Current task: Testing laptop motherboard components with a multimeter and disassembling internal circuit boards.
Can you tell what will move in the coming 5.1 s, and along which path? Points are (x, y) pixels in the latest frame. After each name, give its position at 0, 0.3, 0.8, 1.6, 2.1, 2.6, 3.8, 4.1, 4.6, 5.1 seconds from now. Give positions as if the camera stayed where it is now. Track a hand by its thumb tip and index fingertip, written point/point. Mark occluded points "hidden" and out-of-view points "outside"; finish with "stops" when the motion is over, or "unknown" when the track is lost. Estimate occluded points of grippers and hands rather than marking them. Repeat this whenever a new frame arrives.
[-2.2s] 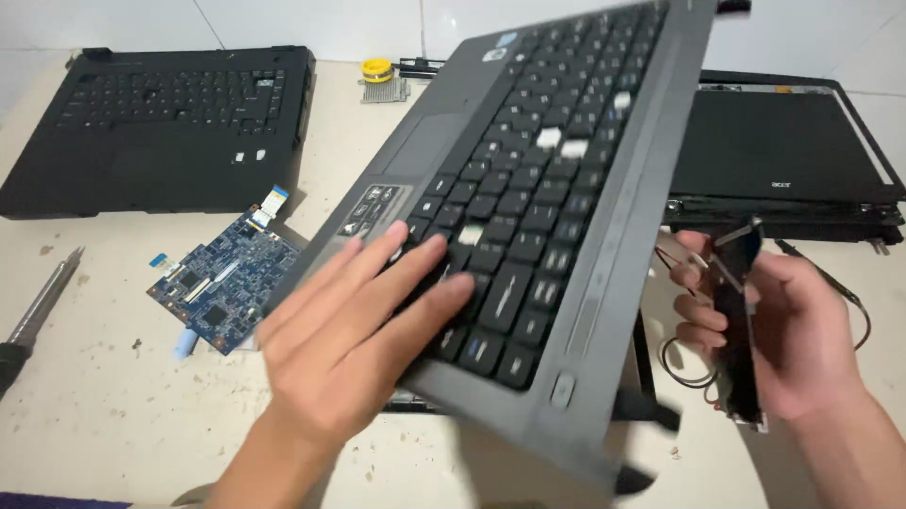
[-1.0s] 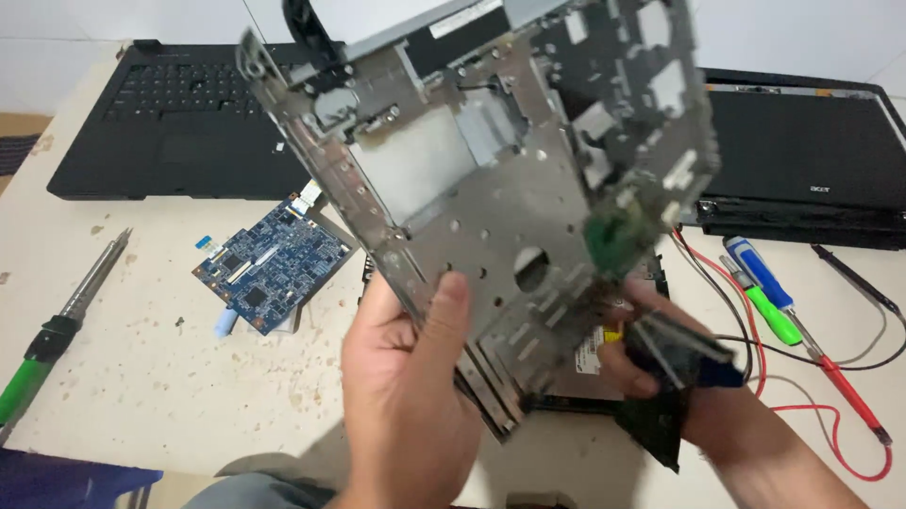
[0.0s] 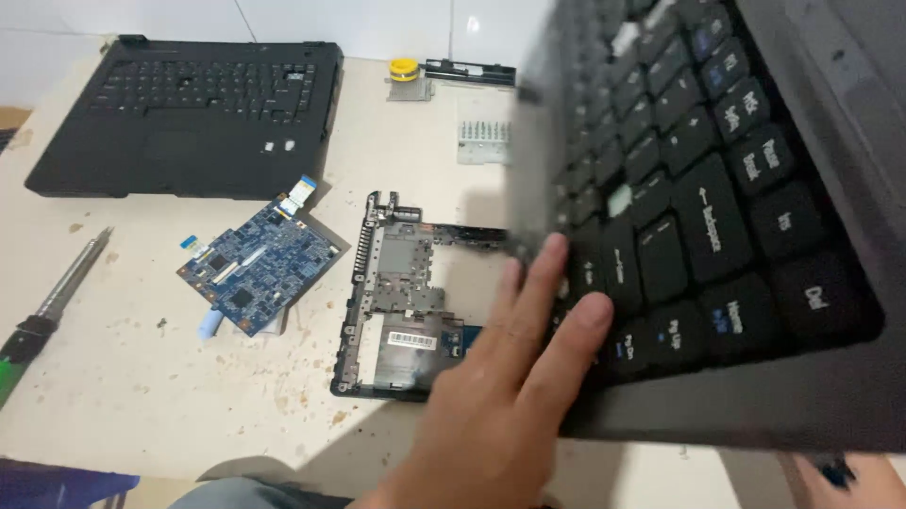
gray laptop top case with keyboard: (679, 212) (622, 182) (595, 186) (582, 229) (580, 223) (604, 207) (350, 135) (349, 149) (327, 149) (348, 139)
narrow blue circuit board: (828, 474) (772, 426) (782, 390) (796, 402) (801, 398) (792, 408) (580, 351) (584, 361) (592, 345) (655, 290)
left hand: (562, 383)/(599, 304) (512, 337)/(619, 282) (506, 336)/(536, 252) (423, 284)/(523, 271) (421, 287)/(523, 271) (482, 328)/(514, 260) (358, 231)/(355, 246) (362, 225)/(357, 225) (343, 229)/(343, 247) (244, 179)/(249, 167)
right hand: (637, 250)/(601, 261) (685, 250)/(645, 285) (770, 255)/(685, 264) (771, 247)/(695, 268) (762, 252)/(692, 256) (751, 263)/(678, 261) (565, 293)/(564, 289) (610, 395)/(600, 329) (618, 353)/(615, 348) (647, 298)/(626, 281)

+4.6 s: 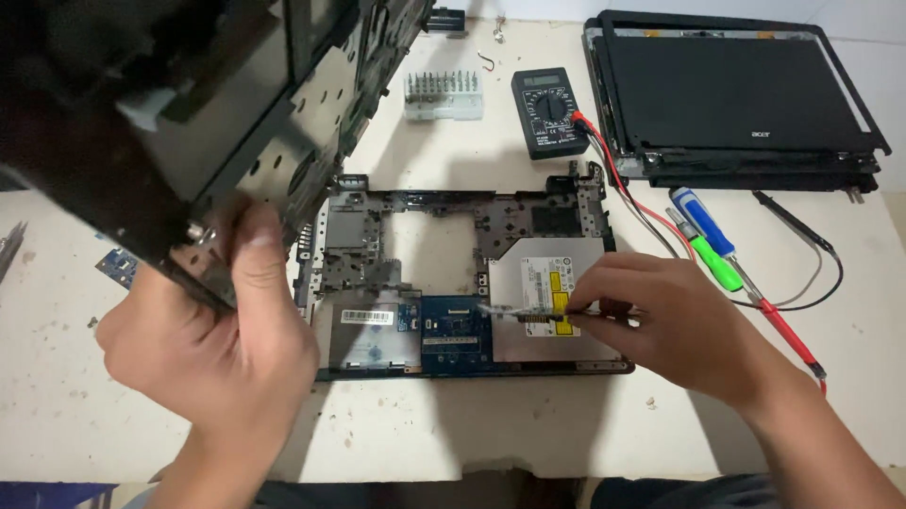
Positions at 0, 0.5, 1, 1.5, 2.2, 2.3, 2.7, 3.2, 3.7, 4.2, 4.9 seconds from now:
gray laptop top case with keyboard: (212, 120) (241, 107) (305, 100) (430, 200) (417, 218) (418, 222) (420, 212) (423, 197) (423, 215) (449, 243) (481, 282)
narrow blue circuit board: (552, 314) (613, 251) (629, 238) (727, 249) (712, 269) (714, 271) (719, 273) (725, 258) (696, 250) (683, 242) (683, 260)
left hand: (247, 214)/(252, 234) (105, 164)/(120, 148) (138, 155)/(161, 136) (192, 145)/(197, 209) (195, 155)/(190, 214) (196, 156)/(193, 215) (197, 158)/(196, 216) (208, 185)/(206, 206) (231, 195)/(243, 187) (291, 234)/(306, 217) (359, 278)/(309, 297)
right hand: (578, 319)/(575, 315) (604, 261)/(585, 244) (620, 249)/(600, 237) (678, 272)/(637, 258) (665, 269)/(634, 247) (668, 273)/(636, 243) (671, 275)/(640, 240) (679, 256)/(656, 230) (652, 252)/(653, 223) (648, 258)/(638, 225) (650, 269)/(648, 261)

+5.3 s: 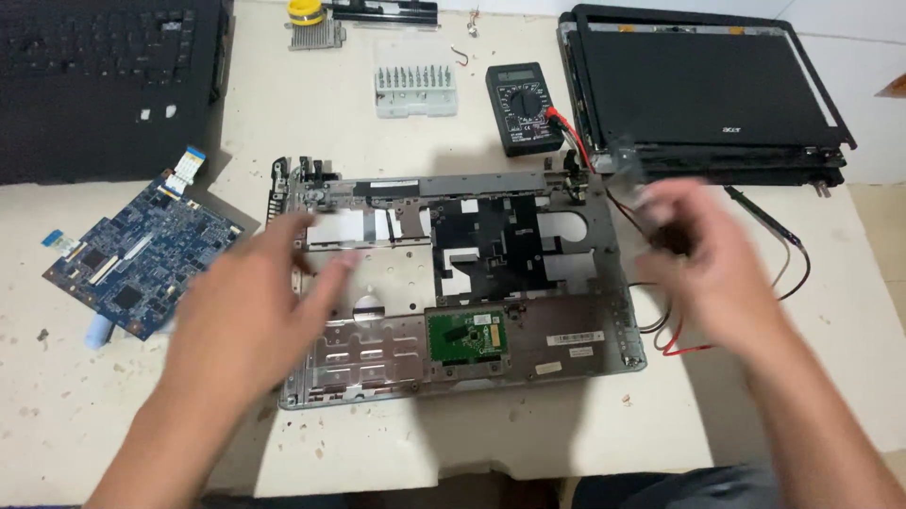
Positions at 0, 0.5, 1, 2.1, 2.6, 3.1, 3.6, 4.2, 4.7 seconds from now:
narrow blue circuit board: (651, 205) (484, 342) (487, 335) (719, 184) (704, 209) (701, 211) (692, 213) (705, 223) (705, 223)
blue motherboard with ribbon cables: (139, 256) (139, 256) (139, 256) (184, 205) (436, 319) (421, 325) (421, 325) (421, 325) (434, 314)
white cleaning brush: (173, 323) (173, 323) (173, 323) (173, 323) (173, 323) (168, 271) (165, 234) (475, 300) (587, 260)
left hand: (353, 259)/(318, 229) (446, 338)/(448, 315) (436, 316)/(437, 266) (238, 254)/(146, 152) (450, 383)/(454, 267) (258, 225)/(223, 180) (184, 246)/(142, 190) (448, 280)/(427, 254) (486, 340)/(466, 267)
right hand: (643, 269)/(632, 208) (506, 381)/(487, 306) (520, 388)/(524, 327) (710, 225)/(752, 201) (685, 231)/(731, 217) (716, 206)/(757, 180) (676, 212)/(718, 166) (507, 331)/(534, 246) (549, 284)/(557, 239)

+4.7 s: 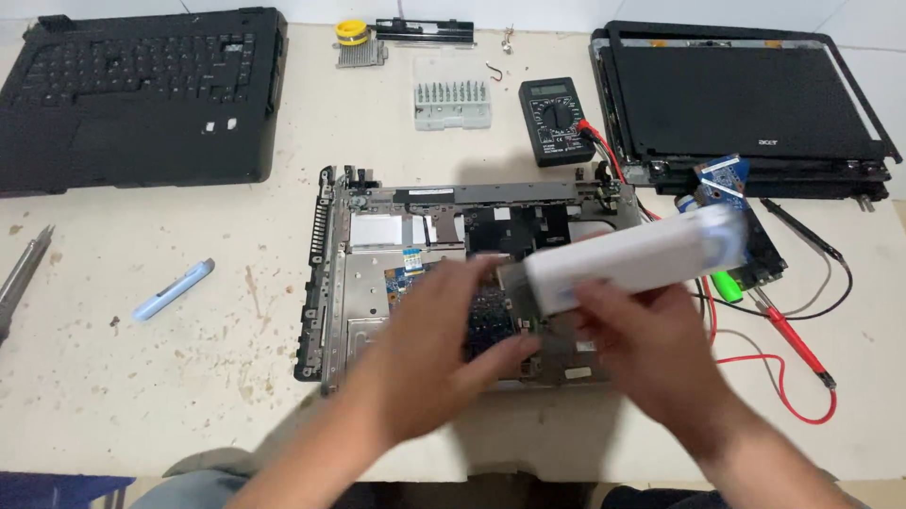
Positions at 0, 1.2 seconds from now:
blue motherboard with ribbon cables: (467, 320) (524, 276)
white cleaning brush: (623, 262) (663, 292)
left hand: (522, 341)/(501, 272) (495, 284)/(503, 255)

